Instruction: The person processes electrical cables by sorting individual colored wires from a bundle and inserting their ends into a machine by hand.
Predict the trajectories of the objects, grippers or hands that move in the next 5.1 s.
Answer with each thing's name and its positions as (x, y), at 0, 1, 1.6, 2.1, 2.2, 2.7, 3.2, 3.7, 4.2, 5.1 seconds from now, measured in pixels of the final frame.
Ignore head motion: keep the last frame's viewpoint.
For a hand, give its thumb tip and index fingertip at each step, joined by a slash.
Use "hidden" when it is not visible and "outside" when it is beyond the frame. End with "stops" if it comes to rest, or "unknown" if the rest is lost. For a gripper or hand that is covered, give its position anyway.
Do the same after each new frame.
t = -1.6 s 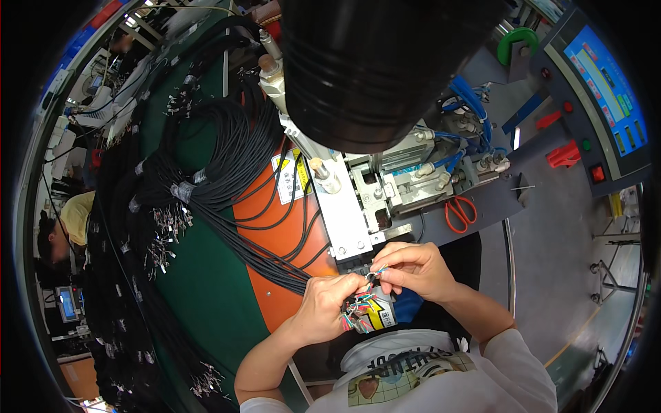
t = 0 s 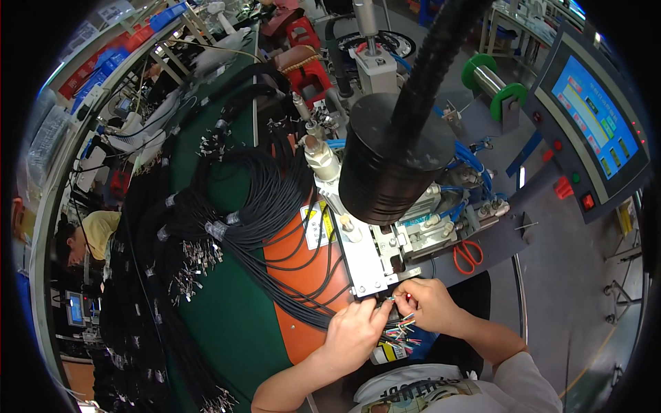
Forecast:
left hand: (374, 327)/(387, 304) (379, 334)/(380, 317) (380, 337)/(379, 321) (376, 330)/(384, 307) (372, 336)/(387, 306) (378, 328)/(388, 303) (349, 330)/(361, 310) (378, 335)/(371, 323) (383, 349)/(385, 318) (376, 339)/(380, 328)
right hand: (397, 301)/(399, 295) (392, 317)/(384, 307) (398, 311)/(386, 308) (399, 307)/(402, 304) (399, 307)/(402, 303) (399, 304)/(400, 298) (399, 301)/(399, 292) (398, 319)/(387, 314) (393, 323)/(391, 317) (397, 317)/(386, 313)

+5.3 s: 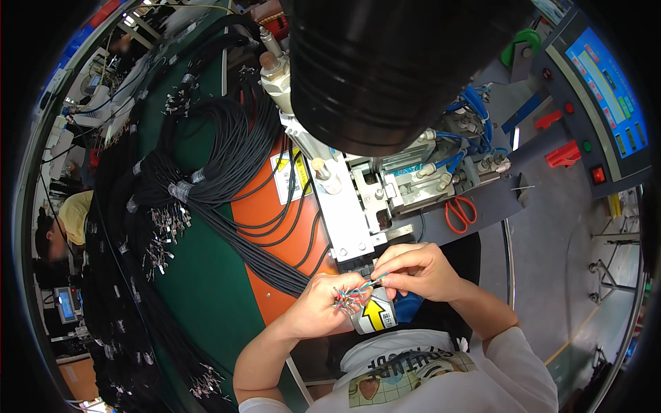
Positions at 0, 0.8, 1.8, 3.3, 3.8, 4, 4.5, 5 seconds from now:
left hand: (357, 299)/(362, 300) (356, 302)/(361, 304) (365, 300)/(378, 266) (357, 297)/(376, 263) (359, 297)/(378, 262) (353, 296)/(373, 266) (356, 299)/(357, 285) (369, 293)/(371, 283)
right hand: (385, 283)/(373, 279) (385, 286)/(373, 283) (386, 269)/(388, 264) (386, 262)/(391, 260) (388, 265)/(387, 259) (387, 261)/(388, 255) (386, 293)/(375, 280) (384, 280)/(381, 261)

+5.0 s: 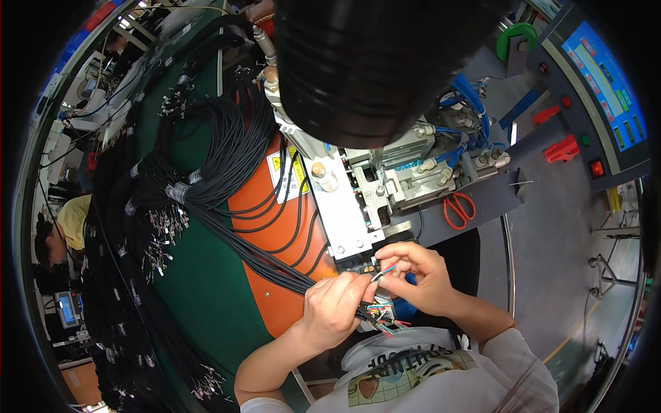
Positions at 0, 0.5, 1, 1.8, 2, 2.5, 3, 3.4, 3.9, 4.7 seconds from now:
bundle of black cables with colored wire ends: (273, 268) (274, 270) (272, 271) (276, 275) (276, 276) (274, 267) (259, 266) (267, 267) (275, 271) (276, 269)
left hand: (368, 291)/(370, 280) (371, 282)/(367, 278) (369, 290)/(358, 293) (364, 302)/(377, 265) (363, 298)/(376, 264) (356, 292)/(370, 264) (330, 277)/(326, 266) (354, 294)/(347, 286) (369, 293)/(373, 277) (372, 294)/(369, 283)
right hand: (383, 277)/(380, 258) (389, 268)/(379, 263) (380, 275)/(380, 269) (387, 266)/(388, 262) (386, 267)/(387, 261) (387, 259)/(388, 255) (360, 298)/(351, 288) (372, 277)/(362, 268) (382, 269)/(375, 265) (388, 273)/(374, 268)

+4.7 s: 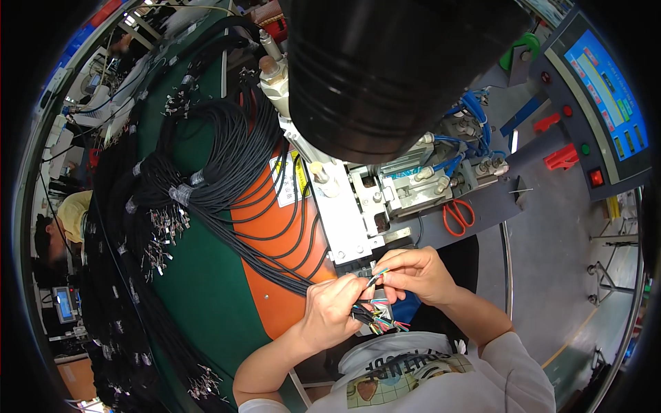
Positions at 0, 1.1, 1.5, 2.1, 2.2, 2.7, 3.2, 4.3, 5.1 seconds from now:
bundle of black cables with colored wire ends: (275, 273) (276, 279) (276, 276) (261, 275) (260, 277) (269, 274) (271, 270) (276, 275) (276, 273)
left hand: (369, 298)/(367, 287) (361, 304)/(375, 271) (361, 298)/(374, 266) (333, 291)/(340, 273) (333, 287)/(335, 268) (363, 301)/(359, 290) (367, 295)/(363, 290) (361, 302)/(375, 271) (357, 303)/(374, 268)
right hand: (386, 279)/(373, 273) (384, 270)/(386, 267) (385, 269)/(387, 265) (385, 268)/(388, 261) (382, 289)/(376, 269) (373, 289)/(365, 280) (378, 286)/(369, 272) (383, 272)/(388, 269) (383, 272)/(385, 266)

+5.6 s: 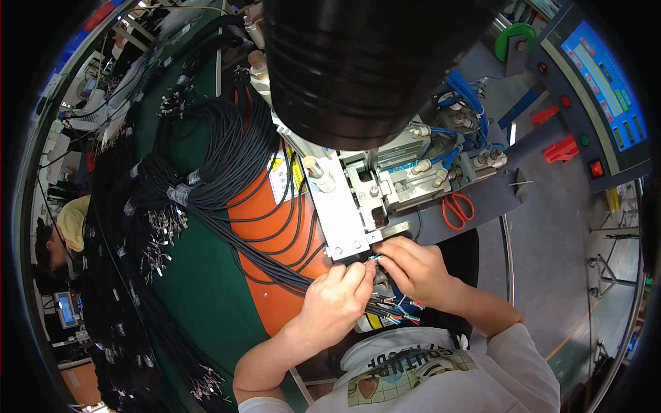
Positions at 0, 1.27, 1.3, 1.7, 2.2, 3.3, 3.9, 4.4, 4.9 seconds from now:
bundle of black cables with colored wire ends: (275, 271) (268, 268) (265, 266) (251, 262) (253, 266) (265, 275) stops
left hand: (361, 291)/(370, 264) (344, 289)/(360, 264) (336, 290)/(351, 265) (341, 285)/(335, 277) (351, 312)/(354, 282) (357, 298)/(364, 275) (355, 298)/(359, 286) (366, 293)/(357, 288) (370, 292)/(357, 290)
right hand: (383, 260)/(382, 255) (383, 261)/(385, 257) (382, 261)/(385, 257) (369, 306)/(351, 291) (382, 274)/(369, 272) (375, 271)/(378, 254) (383, 272)/(372, 267) (377, 276)/(372, 270) (375, 273)/(377, 269)

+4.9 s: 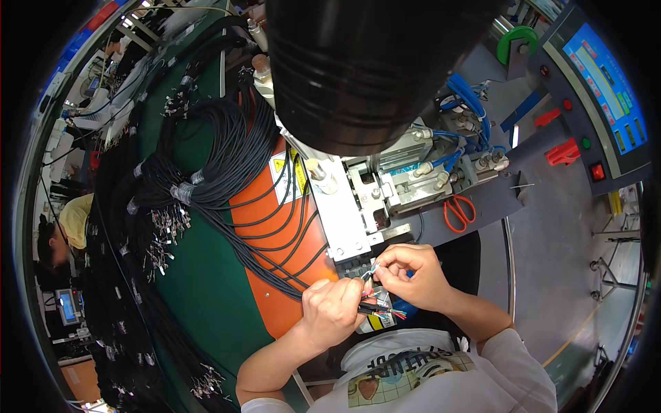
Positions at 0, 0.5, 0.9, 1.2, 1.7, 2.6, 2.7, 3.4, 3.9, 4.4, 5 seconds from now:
left hand: (372, 293)/(359, 291) (359, 297)/(371, 270) (361, 296)/(374, 263) (363, 294)/(372, 265) (331, 295)/(345, 275) (361, 299)/(362, 288) (363, 296)/(364, 284) (370, 294)/(363, 286) (353, 298)/(368, 268) (360, 295)/(371, 265) (335, 296)/(347, 272)
right hand: (377, 274)/(379, 271) (385, 266)/(385, 261) (386, 264)/(384, 259) (383, 264)/(384, 257) (383, 263)/(385, 257) (375, 294)/(363, 280) (375, 288)/(369, 274) (382, 281)/(373, 273) (384, 267)/(389, 263) (383, 271)/(389, 264) (383, 263)/(384, 260)

